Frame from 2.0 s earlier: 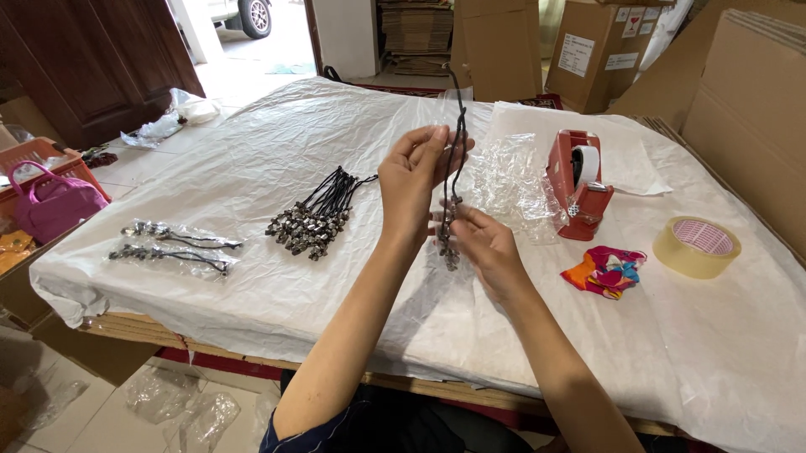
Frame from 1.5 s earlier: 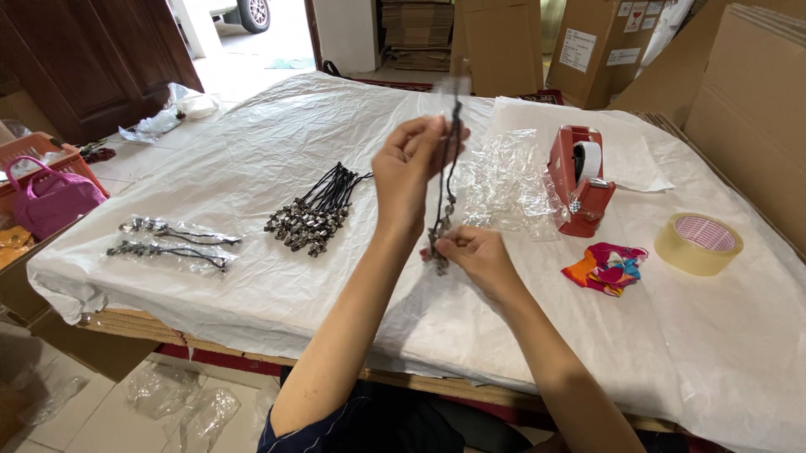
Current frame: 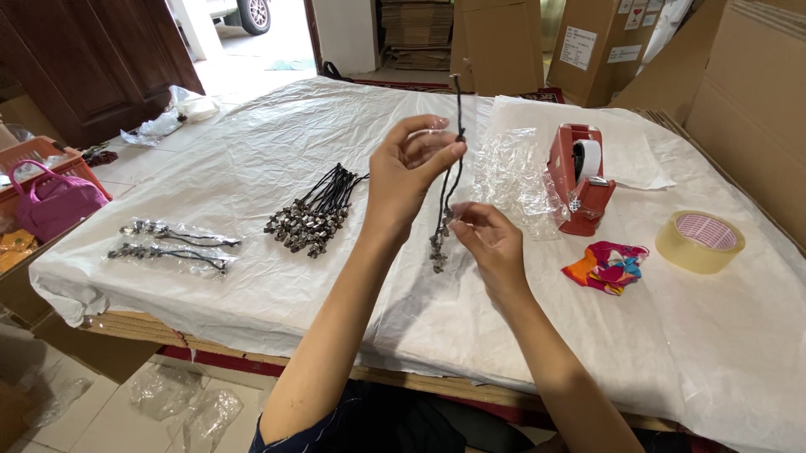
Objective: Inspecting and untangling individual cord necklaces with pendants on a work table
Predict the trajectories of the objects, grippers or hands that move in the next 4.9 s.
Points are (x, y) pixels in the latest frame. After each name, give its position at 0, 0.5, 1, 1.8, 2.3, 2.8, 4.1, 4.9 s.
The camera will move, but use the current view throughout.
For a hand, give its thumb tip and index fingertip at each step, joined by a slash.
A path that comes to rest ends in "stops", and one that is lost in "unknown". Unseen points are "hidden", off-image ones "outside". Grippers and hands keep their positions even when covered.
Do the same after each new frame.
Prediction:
black cord necklace with metal beads: (446, 201) (457, 209) (466, 213) (463, 217) (462, 240) (464, 235) (473, 272) (479, 281)
clear plastic sleeve: (447, 195) (461, 196) (468, 208) (467, 210) (468, 232) (471, 229) (452, 279) (447, 291)
left hand: (466, 146)/(442, 120) (480, 147)/(457, 118) (491, 180)/(472, 139) (504, 163)/(490, 118) (524, 201)/(520, 149) (528, 188)/(513, 131) (433, 297)/(431, 292) (441, 292)/(437, 294)
right hand: (452, 221)/(456, 205) (457, 212)/(461, 208) (544, 171)/(532, 137) (526, 133)/(526, 125) (560, 169)/(537, 183) (543, 178)/(532, 184) (543, 266)/(536, 256) (543, 273)/(538, 265)

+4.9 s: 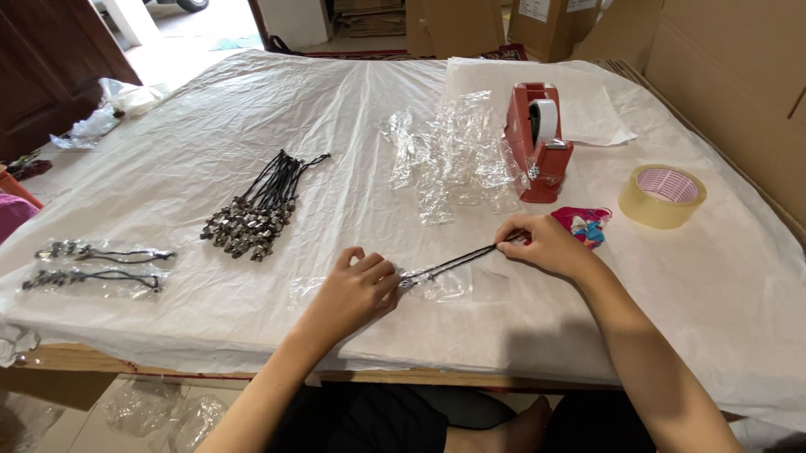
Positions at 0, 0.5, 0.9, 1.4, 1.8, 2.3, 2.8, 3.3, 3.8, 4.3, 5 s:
black cord necklace with metal beads: (431, 271) (424, 256) (422, 264) (435, 262) (440, 246) (399, 232) stops
clear plastic sleeve: (397, 287) (375, 269) (384, 277) (374, 285) (221, 263) (392, 114) (526, 138) (496, 131) (490, 143) (475, 142) (416, 100)
left hand: (393, 287)/(389, 289) (371, 277)/(370, 272) (379, 286)/(376, 276) (348, 300)/(350, 278) (231, 289)/(228, 260) (369, 213)/(390, 207) (502, 182)/(511, 153) (501, 191)/(491, 169) (502, 191)/(491, 170) (477, 170)/(480, 157) (356, 130)/(362, 123)
right hand: (501, 251)/(496, 243) (505, 237)/(498, 227) (509, 240)/(495, 233) (511, 230)/(508, 220) (524, 228)/(522, 220) (485, 230)/(485, 201) (545, 186)/(539, 157) (509, 154)/(505, 142) (498, 149)/(497, 150) (495, 138)/(488, 129) (455, 162)/(454, 152)

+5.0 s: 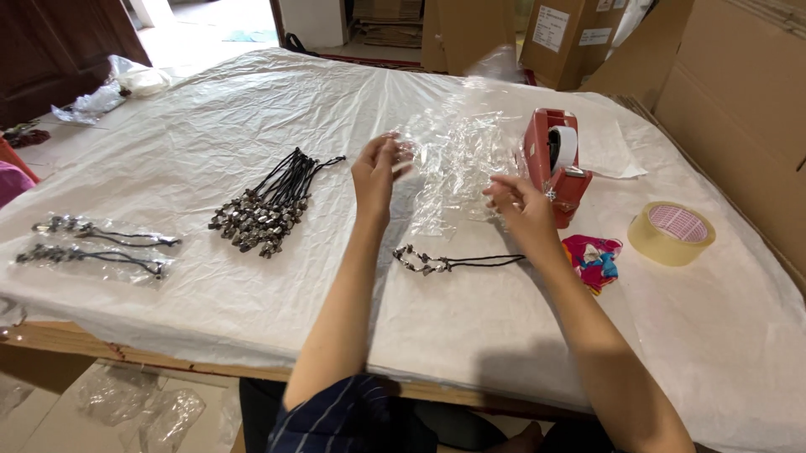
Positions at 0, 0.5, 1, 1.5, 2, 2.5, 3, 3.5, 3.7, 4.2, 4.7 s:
clear plastic sleeve: (460, 120) (467, 205) (455, 208) (382, 264) (384, 292) (392, 297) (387, 327) (385, 337) (387, 336) (397, 335) (390, 333)
colorful pink patterned cloth: (589, 262) (589, 262) (589, 262) (589, 262) (589, 262) (577, 257) (390, 304) (359, 236) (365, 224) (373, 233) (379, 288)
left hand: (390, 143)/(396, 136) (404, 194)/(401, 194) (390, 194)/(384, 189) (360, 184)/(352, 183) (391, 271)/(393, 242) (410, 300)/(395, 242) (397, 328)/(375, 240) (411, 332)/(369, 236) (407, 329)/(399, 266) (414, 335)/(373, 242) (408, 341)/(385, 231)
right hand: (494, 188)/(491, 177) (493, 192)/(495, 197) (514, 191)/(520, 186) (421, 285)/(410, 290) (396, 327)/(395, 326) (555, 271)/(562, 255) (434, 294)/(419, 290) (381, 238)/(379, 232) (382, 223)/(381, 220) (393, 225)/(388, 220) (399, 307)/(396, 308)

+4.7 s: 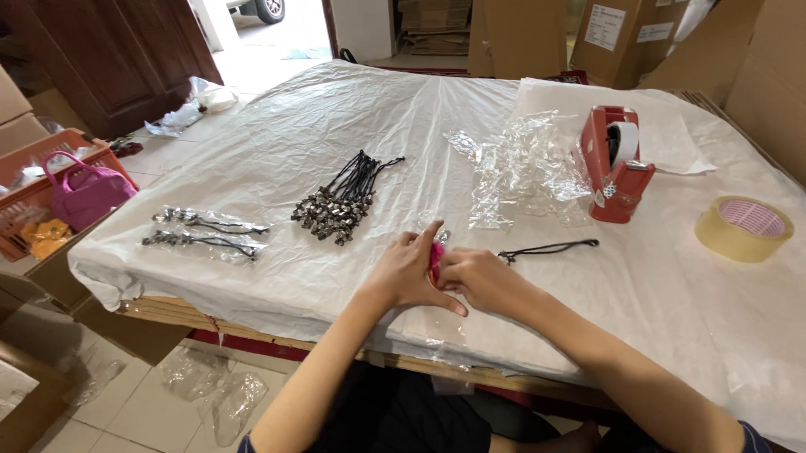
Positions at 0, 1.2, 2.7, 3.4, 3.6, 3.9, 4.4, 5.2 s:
black cord necklace with metal beads: (516, 253) (509, 253) (491, 237) (508, 251) (519, 259) (508, 267) (503, 287) (528, 264)
clear plastic sleeve: (443, 308) (434, 263) (431, 249) (431, 257) (416, 246) (410, 237) (409, 226) (427, 213)
colorful pink patterned cloth: (437, 262) (645, 271) stops
left hand: (459, 319)/(438, 221) (456, 242)/(432, 208) (448, 211)/(449, 203) (437, 207)/(447, 197) (432, 232)/(431, 224) (437, 231)/(436, 215) (441, 224)/(425, 229) (465, 271)/(456, 252)
right hand: (449, 290)/(447, 291) (574, 235)/(566, 234) (568, 241)/(562, 233) (467, 249)/(465, 241) (452, 263)/(445, 257) (433, 279)/(430, 278) (457, 305)/(456, 302) (485, 267)/(485, 268)

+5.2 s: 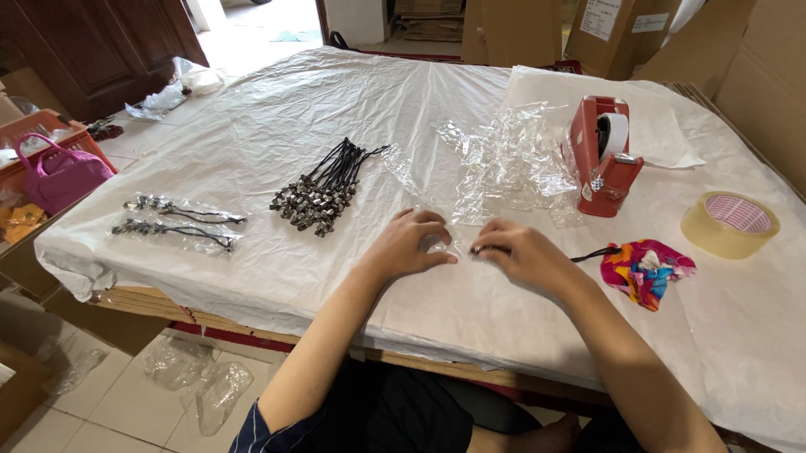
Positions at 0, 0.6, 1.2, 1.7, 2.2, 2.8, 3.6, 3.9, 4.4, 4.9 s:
black cord necklace with metal beads: (523, 255) (512, 250) (513, 241) (507, 243) (510, 242) (502, 254) stops
clear plastic sleeve: (418, 201) (435, 203) (410, 195) stops
left hand: (457, 262)/(448, 242) (456, 250)/(458, 236) (447, 227)/(443, 224) (453, 232)/(448, 225) (453, 234)/(449, 226) (452, 231)/(451, 223) (454, 247)/(455, 240) (458, 244)/(462, 238) (453, 251)/(452, 233) (453, 249)/(456, 241)
right hand: (477, 258)/(477, 258) (465, 243)/(465, 234) (474, 223)/(474, 211) (472, 229)/(476, 223) (475, 225)/(478, 219) (465, 243)/(454, 228) (469, 250)/(467, 245) (476, 257)/(467, 251) (476, 260)/(474, 247) (481, 263)/(476, 245)

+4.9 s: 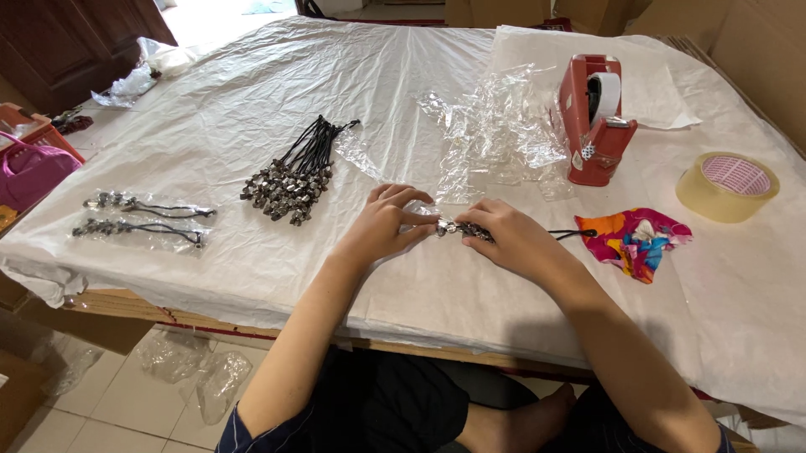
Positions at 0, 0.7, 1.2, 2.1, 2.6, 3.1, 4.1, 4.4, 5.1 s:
black cord necklace with metal beads: (494, 234) (492, 236) (482, 240) (479, 231) (479, 232) (475, 222) (468, 126) (490, 54) (492, 106)
clear plastic sleeve: (382, 180) (386, 180) (381, 181) (378, 183) (377, 181) (377, 175) (391, 143) (445, 146) (445, 165)
left hand: (435, 232)/(439, 223) (433, 233)/(447, 215) (438, 223)/(446, 210) (439, 231)/(438, 208) (430, 225)/(439, 204) (429, 211)/(433, 206) (437, 167)/(429, 140) (464, 136)/(461, 99) (468, 150)/(454, 120)
right hand: (465, 244)/(460, 225) (457, 240)/(454, 227) (449, 241)/(447, 216) (451, 225)/(447, 208) (447, 231)/(447, 218) (453, 225)/(450, 213) (448, 142)/(448, 120) (481, 72)/(471, 54) (466, 131)/(459, 119)

